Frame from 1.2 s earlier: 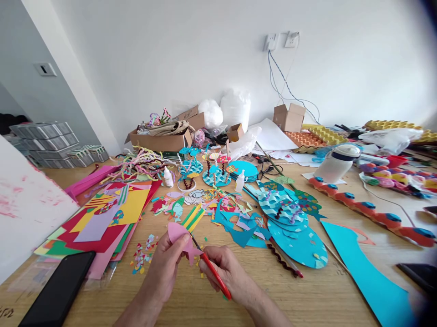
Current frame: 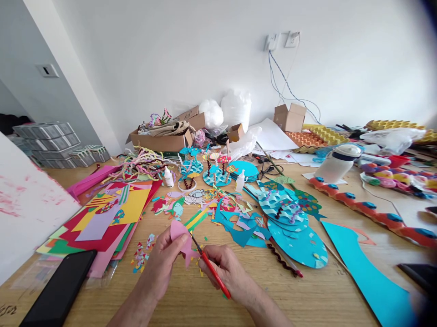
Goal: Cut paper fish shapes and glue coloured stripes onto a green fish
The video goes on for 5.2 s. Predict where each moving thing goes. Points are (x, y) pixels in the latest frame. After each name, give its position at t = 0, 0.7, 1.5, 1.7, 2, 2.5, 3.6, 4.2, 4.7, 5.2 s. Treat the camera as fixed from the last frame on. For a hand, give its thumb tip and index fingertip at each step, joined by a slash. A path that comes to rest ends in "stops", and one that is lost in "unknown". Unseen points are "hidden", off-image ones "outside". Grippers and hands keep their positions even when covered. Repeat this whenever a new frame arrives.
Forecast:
red-handled scissors: (210, 265) (210, 266) (210, 266) (210, 265) (209, 265) (210, 265) (210, 266) (214, 260) (218, 245) (222, 237)
pink paper fish with green and yellow stripes: (182, 238) (183, 239) (185, 242) (185, 241) (185, 242) (186, 243) (183, 245) (182, 243) (191, 248) (195, 254)
left hand: (189, 234)/(185, 243) (191, 236)/(186, 242) (193, 239)/(190, 246) (192, 239)/(189, 247) (192, 238)/(190, 248) (191, 236)/(187, 246) (190, 238)/(182, 249) (189, 237)/(185, 246) (193, 253)/(197, 257) (184, 244)/(190, 238)
right hand: (193, 261)/(211, 274) (193, 261)/(210, 275) (194, 259)/(209, 275) (194, 259)/(210, 274) (193, 260)/(212, 274) (194, 260)/(210, 274) (199, 263)/(210, 277) (201, 253)/(208, 270) (208, 244)/(206, 250) (206, 245)/(212, 237)

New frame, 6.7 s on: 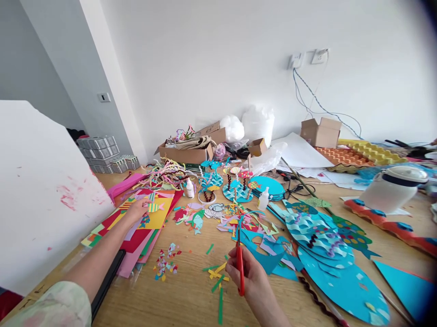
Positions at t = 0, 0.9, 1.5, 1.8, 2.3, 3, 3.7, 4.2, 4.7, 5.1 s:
blue paper fish with coloured spots: (145, 220) (145, 220) (144, 224) (142, 224) (142, 223) (154, 208) stops
left hand: (154, 204)/(153, 203) (148, 225)/(148, 221) (142, 227)/(147, 225) (143, 228)/(145, 223) (144, 229)/(144, 221) (159, 208)/(159, 206) (132, 206)/(131, 203) (134, 205)/(134, 200) (137, 203)/(136, 199) (137, 203)/(136, 199)

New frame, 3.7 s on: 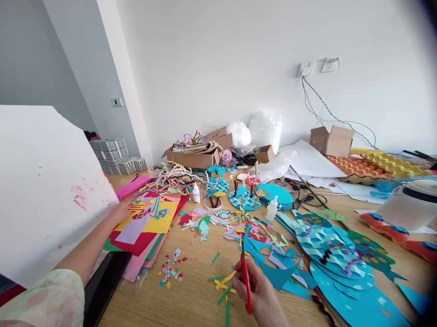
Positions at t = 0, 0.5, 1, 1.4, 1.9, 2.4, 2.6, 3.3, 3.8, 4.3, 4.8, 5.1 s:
red-handled scissors: (245, 273) (246, 273) (246, 274) (246, 274) (246, 274) (248, 272) (251, 270) (269, 268) (278, 268) (268, 271) (246, 296) (247, 300)
green paper fish with red and yellow stripes: (138, 207) (139, 208) (140, 208) (141, 206) (138, 208) (140, 190) (165, 194) (267, 270) (262, 264) (245, 259) (237, 242) (239, 243)
left hand: (138, 208)/(138, 205) (141, 208)/(141, 203) (144, 206)/(143, 202) (144, 205)/(143, 202) (140, 199)/(139, 197) (138, 181)/(139, 178) (162, 187)/(165, 178) (242, 278)/(269, 277) (210, 258)/(215, 243) (241, 269)/(238, 254) (228, 249)/(225, 241) (231, 252)/(228, 243)
right hand: (230, 281)/(233, 274) (230, 279)/(234, 274) (229, 280)/(233, 275) (229, 279)/(233, 275) (229, 275)/(233, 273) (230, 276)/(235, 273) (240, 264)/(238, 276) (265, 261)/(255, 261) (258, 267)/(256, 246) (251, 268)/(252, 257) (234, 287)/(240, 301) (235, 289)/(240, 305)

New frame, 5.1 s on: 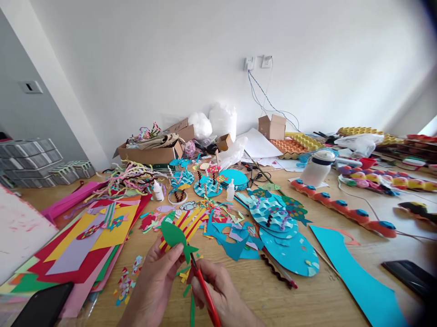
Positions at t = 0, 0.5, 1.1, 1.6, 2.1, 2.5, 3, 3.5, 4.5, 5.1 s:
left hand: (184, 244)/(182, 236) (187, 243)/(184, 233) (190, 241)/(185, 239) (191, 241)/(185, 238) (192, 243)/(188, 240) (193, 243)/(189, 240) (189, 243)/(185, 240) (190, 243)/(185, 233) (190, 246)/(186, 245) (186, 247)/(182, 244)
right hand: (191, 279)/(197, 292) (188, 272)/(198, 291) (195, 271)/(198, 292) (194, 268)/(199, 288) (195, 268)/(199, 291) (195, 267)/(199, 289) (195, 267)/(200, 289) (192, 267)/(203, 289) (190, 269)/(201, 291) (189, 270)/(202, 291)

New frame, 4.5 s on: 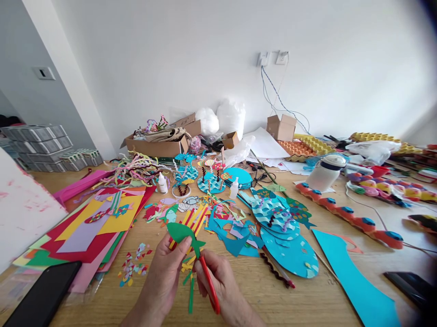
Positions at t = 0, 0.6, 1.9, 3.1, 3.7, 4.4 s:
green paper fish with red and yellow stripes: (182, 234) (180, 234) (178, 237) (178, 240) (176, 242) (175, 245)
left hand: (194, 237)/(190, 236) (190, 239)/(185, 235) (186, 238)/(185, 230) (188, 243)/(187, 238) (183, 240)/(186, 237) (184, 242)/(187, 242)

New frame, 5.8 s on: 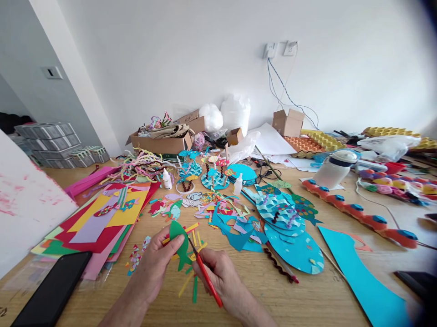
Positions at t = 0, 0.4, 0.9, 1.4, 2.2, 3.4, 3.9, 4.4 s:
red-handled scissors: (203, 270) (204, 270) (203, 268) (203, 270) (203, 271) (207, 260) (199, 260) (220, 243)
green paper fish with red and yellow stripes: (179, 240) (181, 242) (180, 242) (181, 244) (180, 245) (175, 243) (188, 268) (178, 246)
left hand: (187, 239)/(189, 232) (188, 239)/(192, 231) (187, 237)/(190, 233) (188, 239)/(191, 231) (187, 239)/(193, 231) (180, 238)/(177, 231) (194, 261)/(191, 261) (178, 243)/(172, 234)
right hand: (192, 260)/(204, 277) (193, 261)/(204, 277) (193, 260)/(205, 276) (194, 261)/(204, 278) (193, 261)/(203, 278) (195, 248)/(200, 268) (199, 253)/(202, 256) (207, 237)/(207, 243)

